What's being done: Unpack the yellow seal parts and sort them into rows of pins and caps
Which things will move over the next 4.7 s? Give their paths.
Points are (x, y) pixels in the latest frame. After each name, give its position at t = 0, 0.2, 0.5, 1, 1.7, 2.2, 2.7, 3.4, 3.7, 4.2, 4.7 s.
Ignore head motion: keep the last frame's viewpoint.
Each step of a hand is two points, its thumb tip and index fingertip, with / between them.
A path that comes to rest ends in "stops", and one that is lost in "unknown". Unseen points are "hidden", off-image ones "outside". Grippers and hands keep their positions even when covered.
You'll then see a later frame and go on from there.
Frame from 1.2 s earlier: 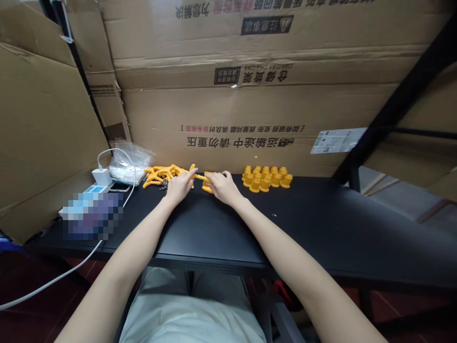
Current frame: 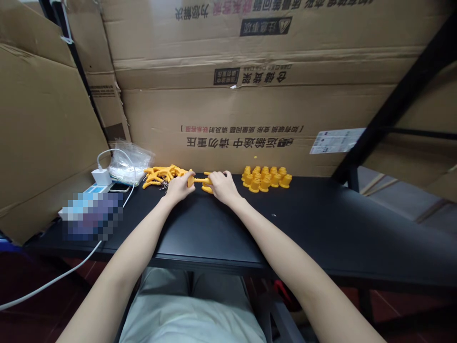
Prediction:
yellow T-handle seal pin: (196, 180) (195, 180) (195, 182) (188, 177) (163, 169) hidden hidden hidden hidden hidden hidden
yellow seal cap: (208, 181) (209, 180) (209, 181) (218, 178) (218, 179) (218, 179) (260, 162) (277, 186) stops
left hand: (192, 185)/(194, 175) (193, 188)/(195, 178) (193, 189)/(194, 180) (186, 182)/(186, 174) (167, 175)/(168, 170) (175, 179)/(172, 172) (178, 180)/(179, 177) (183, 185)/(182, 184) (182, 188)/(186, 189) stops
right hand: (209, 182)/(208, 180) (211, 180)/(209, 180) (212, 182)/(208, 180) (220, 180)/(216, 177) (219, 182)/(216, 179) (219, 182)/(217, 179) (255, 163)/(260, 159) (279, 183)/(279, 180) (273, 174)/(273, 165) (205, 191)/(202, 187) (215, 186)/(211, 184)

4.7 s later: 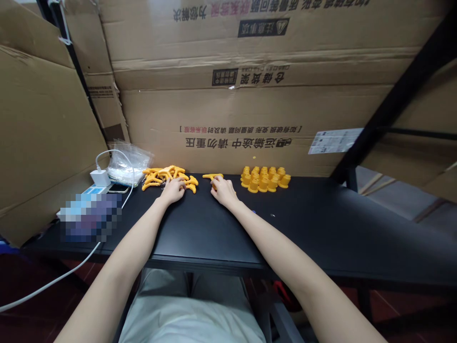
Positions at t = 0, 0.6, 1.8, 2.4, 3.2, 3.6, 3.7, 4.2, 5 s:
yellow T-handle seal pin: (211, 176) (192, 179) (193, 182) (166, 166) (172, 172) stops
yellow seal cap: hidden (205, 181) (207, 182) (213, 180) (220, 173) (249, 161) (277, 163) (283, 184) (281, 184)
left hand: (182, 188)/(187, 190) (188, 181)/(190, 173) (190, 185)/(190, 180) (173, 177)/(172, 165) (179, 181)/(173, 173) stops
right hand: (214, 187)/(210, 185) (205, 184)/(202, 181) (206, 184)/(205, 182) (214, 182)/(211, 178) (221, 176)/(219, 171) (245, 162)/(250, 156) (271, 162)/(278, 157) (282, 185)/(289, 181) (283, 184)/(293, 177)

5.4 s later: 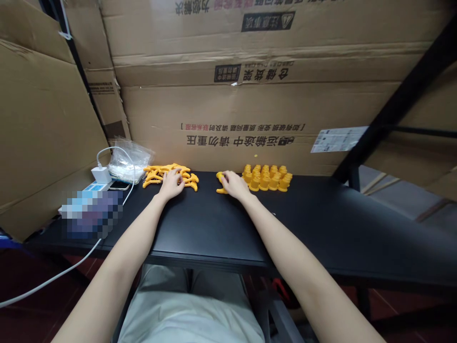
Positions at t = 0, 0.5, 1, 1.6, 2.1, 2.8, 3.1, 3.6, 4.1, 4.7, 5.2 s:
yellow T-handle seal pin: (222, 191) (217, 188) (210, 192) (196, 179) (196, 181) (196, 179) (196, 184) (195, 183) (196, 179) (193, 178) (168, 170)
yellow seal cap: (221, 177) (221, 176) (221, 188) (209, 180) (209, 179) (209, 179) (210, 178) (209, 182) (209, 178) (207, 181) (214, 180)
left hand: (183, 182)/(184, 184) (186, 187)/(189, 189) (195, 184)/(198, 185) (195, 184)/(197, 176) (196, 185)/(196, 179) (195, 184)/(197, 176) (196, 187)/(196, 187) (195, 188)/(195, 183) (192, 182)/(192, 175) (187, 180)/(189, 175) (174, 180)/(175, 169)
right hand: (223, 177)/(221, 176) (226, 186)/(216, 184) (219, 192)/(214, 191) (207, 183)/(204, 180) (210, 179)/(207, 179) (210, 182)/(208, 181) (212, 178)/(207, 179) (210, 185)/(207, 183) (209, 179)/(208, 177) (207, 182)/(204, 181) (214, 183)/(212, 180)

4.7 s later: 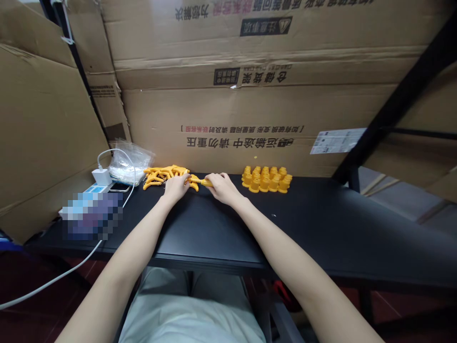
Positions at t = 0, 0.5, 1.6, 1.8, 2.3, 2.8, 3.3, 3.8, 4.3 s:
yellow T-handle seal pin: (193, 179) (168, 172) hidden hidden hidden hidden hidden hidden hidden
yellow seal cap: (207, 182) (214, 181) (245, 182) (245, 183) (245, 181) (234, 184) (230, 183) (216, 180) (208, 182)
yellow T-handle seal pin: hidden hidden hidden hidden hidden hidden (155, 172) (173, 174) (187, 178)
left hand: (187, 181)/(189, 177) (174, 181)/(175, 171) (181, 182)/(180, 172) (178, 179)/(176, 171) (164, 181)/(167, 172) (162, 184)/(167, 178) (161, 172)/(161, 167) (180, 178)/(188, 173) (188, 181)/(194, 179)
right hand: (207, 184)/(205, 182) (214, 184)/(212, 182) (245, 181)/(247, 175) (246, 179)/(248, 175) (245, 178)/(246, 174) (231, 181)/(233, 177) (224, 187)/(229, 186) (219, 184)/(216, 179) (210, 186)/(208, 181)

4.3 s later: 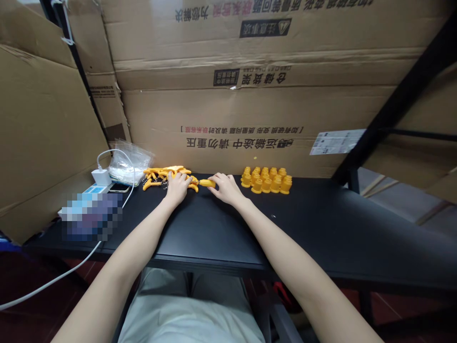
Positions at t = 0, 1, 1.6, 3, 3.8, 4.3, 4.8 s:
left hand: (187, 182)/(193, 180) (188, 183)/(193, 167) (189, 183)/(190, 164) (188, 184)/(191, 172) stops
right hand: (209, 187)/(208, 182) (210, 186)/(208, 181) (212, 184)/(209, 178) (214, 169)/(214, 183) (215, 167)/(216, 187) (211, 178)/(213, 179) (211, 172)/(210, 178)

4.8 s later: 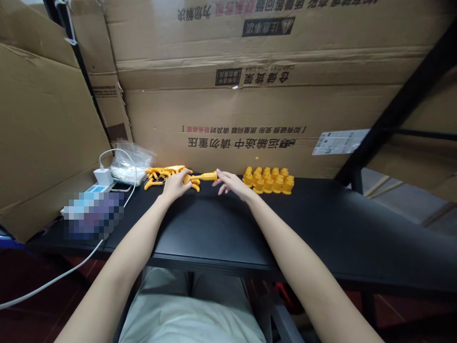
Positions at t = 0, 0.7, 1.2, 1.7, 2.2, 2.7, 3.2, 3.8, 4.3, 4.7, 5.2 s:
yellow seal cap: (210, 176) (210, 177) (210, 178) (209, 178) (209, 178) (236, 175) (240, 179) (245, 181) stops
yellow T-handle seal pin: (192, 177) (192, 177) (192, 179) (192, 179) (192, 178) (227, 169) (232, 174) stops
yellow T-handle seal pin: hidden hidden hidden hidden hidden hidden hidden (180, 173) (180, 161) (174, 157) (177, 156)
yellow seal cap: (258, 187) (258, 187) (258, 187) (258, 187) (258, 187) hidden hidden hidden hidden (253, 182) (225, 181)
left hand: (190, 182)/(191, 172) (196, 183)/(192, 174) (196, 184)/(193, 175) (196, 183)/(192, 175) (191, 183)/(192, 173) (189, 182)/(191, 173) (186, 190)/(189, 187) (187, 186)/(190, 188) (182, 177)/(186, 170) (178, 174)/(181, 165) (178, 174)/(184, 164)
right hand: (213, 172)/(212, 178) (213, 179)/(212, 174) (212, 176)/(212, 178) (212, 177)/(212, 178) (212, 178)/(213, 177) (235, 179)/(233, 173) (244, 184)/(239, 179) (256, 176)/(253, 173) (251, 180)/(249, 174) (252, 179)/(251, 178) (225, 177)/(226, 174)

